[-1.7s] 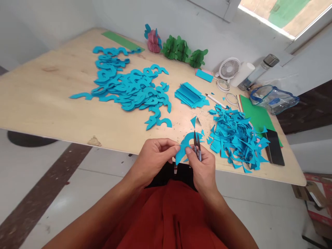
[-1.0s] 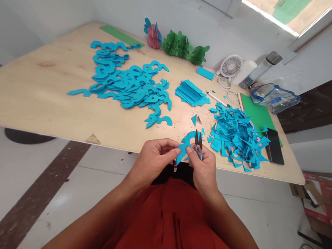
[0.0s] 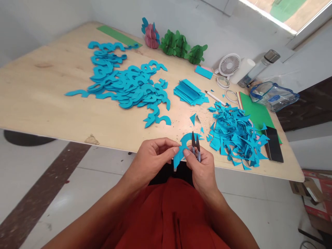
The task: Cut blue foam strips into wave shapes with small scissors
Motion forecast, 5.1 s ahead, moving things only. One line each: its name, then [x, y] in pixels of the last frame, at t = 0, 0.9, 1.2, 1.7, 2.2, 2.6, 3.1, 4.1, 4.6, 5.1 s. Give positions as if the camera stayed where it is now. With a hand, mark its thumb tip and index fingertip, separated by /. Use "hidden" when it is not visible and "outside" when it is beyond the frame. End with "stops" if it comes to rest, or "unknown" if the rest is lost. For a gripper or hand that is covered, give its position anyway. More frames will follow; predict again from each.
small scissors: [196, 147] [193, 146] [193, 146] [195, 146] [195, 146] [196, 145] [199, 144] [200, 135] [192, 144] [195, 142]
wave-shaped blue foam piece: [182, 148] [179, 149] [180, 149] [182, 147] [182, 147] [182, 147] [184, 147] [180, 131] [183, 116] [190, 122]
left hand: [182, 150]/[184, 152] [183, 146]/[181, 151] [183, 146]/[182, 151] [184, 149]/[180, 157] [183, 149]/[181, 154] [183, 149]/[181, 156] [183, 151]/[181, 158] [180, 140]/[177, 144] [187, 125]/[183, 128] [189, 129]/[187, 135]
right hand: [184, 150]/[186, 159] [183, 151]/[181, 156] [184, 151]/[182, 157] [185, 151]/[186, 158] [185, 150]/[187, 158] [186, 150]/[187, 157] [188, 148]/[190, 155] [196, 140]/[187, 146] [194, 146]/[182, 152] [200, 145]/[189, 156]

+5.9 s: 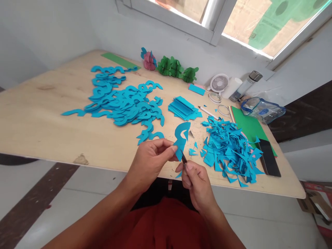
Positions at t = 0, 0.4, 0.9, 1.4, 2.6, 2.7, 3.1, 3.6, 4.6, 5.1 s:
left hand: [178, 147]/[179, 154] [179, 146]/[178, 153] [180, 148]/[179, 155] [181, 149]/[180, 157] [181, 153]/[181, 160] [181, 152]/[181, 159] [180, 152]/[181, 158] [183, 152]/[182, 158] [182, 154]/[183, 162] [184, 155]/[182, 161]

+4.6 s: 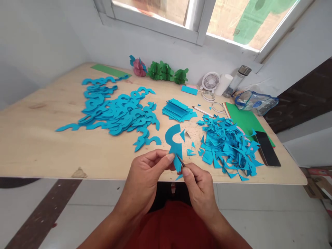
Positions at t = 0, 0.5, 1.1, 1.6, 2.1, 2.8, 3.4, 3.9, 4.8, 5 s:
small scissors: [182, 163] [183, 163] [201, 156] [197, 157] [198, 155] [188, 169] [183, 170] [182, 168] [198, 162] [197, 160]
wave-shaped blue foam piece: [175, 147] [176, 147] [177, 154] [183, 161] [183, 158] [178, 154] [180, 156] [178, 155] [181, 157] [183, 159]
left hand: [176, 156]/[177, 163] [177, 156]/[177, 162] [177, 162]/[175, 169] [184, 167]/[180, 175] [184, 169]/[181, 175] [175, 164]/[171, 172] [178, 164]/[171, 174] [177, 164]/[170, 173] [180, 166]/[173, 174] [182, 167]/[176, 175]
right hand: [183, 168]/[177, 181] [184, 169]/[176, 180] [194, 162]/[190, 169] [187, 161]/[188, 170] [187, 159]/[189, 167] [193, 171]/[186, 183] [185, 173]/[179, 188] [186, 171]/[178, 187] [189, 165]/[186, 164] [187, 161]/[186, 169]

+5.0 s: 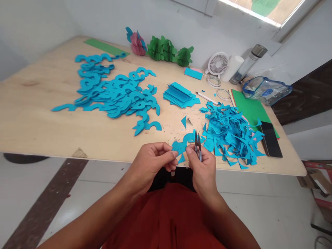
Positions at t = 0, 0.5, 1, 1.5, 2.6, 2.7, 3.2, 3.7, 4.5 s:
small scissors: [198, 147] [198, 145] [187, 156] [184, 156] [183, 155] [182, 155] [183, 155] [183, 156] [199, 151]
wave-shaped blue foam piece: [183, 145] [183, 145] [178, 140] [179, 141] [179, 143] [179, 143] [179, 144] [179, 144] [177, 140]
left hand: [181, 153]/[175, 160] [182, 154]/[175, 161] [176, 148]/[169, 155] [177, 150]/[171, 157] [177, 151]/[171, 159] [176, 151]/[171, 158] [176, 153]/[171, 160] [177, 153]/[170, 161] [176, 151]/[172, 158]
right hand: [187, 147]/[186, 155] [188, 146]/[188, 155] [192, 156]/[182, 168] [187, 156]/[178, 169] [187, 156]/[179, 170] [187, 156]/[179, 172] [186, 157]/[179, 172] [186, 158]/[180, 173] [190, 155]/[186, 158]

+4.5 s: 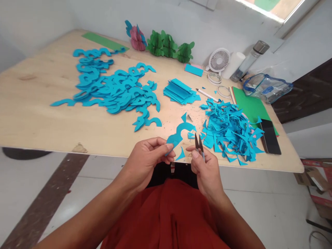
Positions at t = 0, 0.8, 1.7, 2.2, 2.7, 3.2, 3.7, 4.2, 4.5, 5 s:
small scissors: [200, 147] [193, 141] [189, 150] [217, 136] [183, 151] [185, 155] [188, 154] stops
wave-shaped blue foam piece: [177, 136] [180, 142] [175, 145] [168, 135] [172, 134] [173, 137] stops
left hand: [177, 146]/[172, 153] [179, 152]/[178, 147] [177, 146]/[173, 154] [169, 138]/[164, 145] [174, 140]/[173, 145] [176, 142]/[175, 147] [178, 144]/[177, 149] stops
right hand: [190, 151]/[186, 154] [180, 148]/[184, 155] [178, 154]/[179, 159] [204, 139]/[204, 140] [185, 155]/[180, 164] [182, 160]/[179, 166] [187, 159]/[184, 163] [189, 159]/[186, 162] [189, 158]/[186, 163] [188, 159]/[185, 166]

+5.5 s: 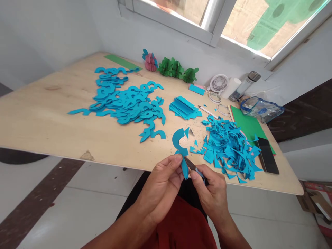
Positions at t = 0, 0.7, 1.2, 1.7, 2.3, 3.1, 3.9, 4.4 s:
small scissors: [193, 168] [201, 154] [197, 152] [192, 145] [206, 138] [228, 151] [234, 154] [223, 154]
wave-shaped blue foam piece: [182, 151] [182, 151] [182, 152] [178, 149] [142, 122] [142, 121] [142, 121] hidden
left hand: [184, 155]/[183, 164] [184, 155]/[182, 162] [188, 159]/[184, 162] [174, 151]/[174, 151] [138, 126]/[134, 126] [203, 152]/[203, 134] [225, 151]/[233, 139] [194, 103]/[192, 99]
right hand: [191, 172]/[188, 179] [199, 159]/[192, 162] [186, 152]/[188, 160] [182, 147]/[184, 154] [200, 139]/[198, 144] [220, 149]/[216, 154] [227, 151]/[221, 155] [218, 150]/[210, 156]

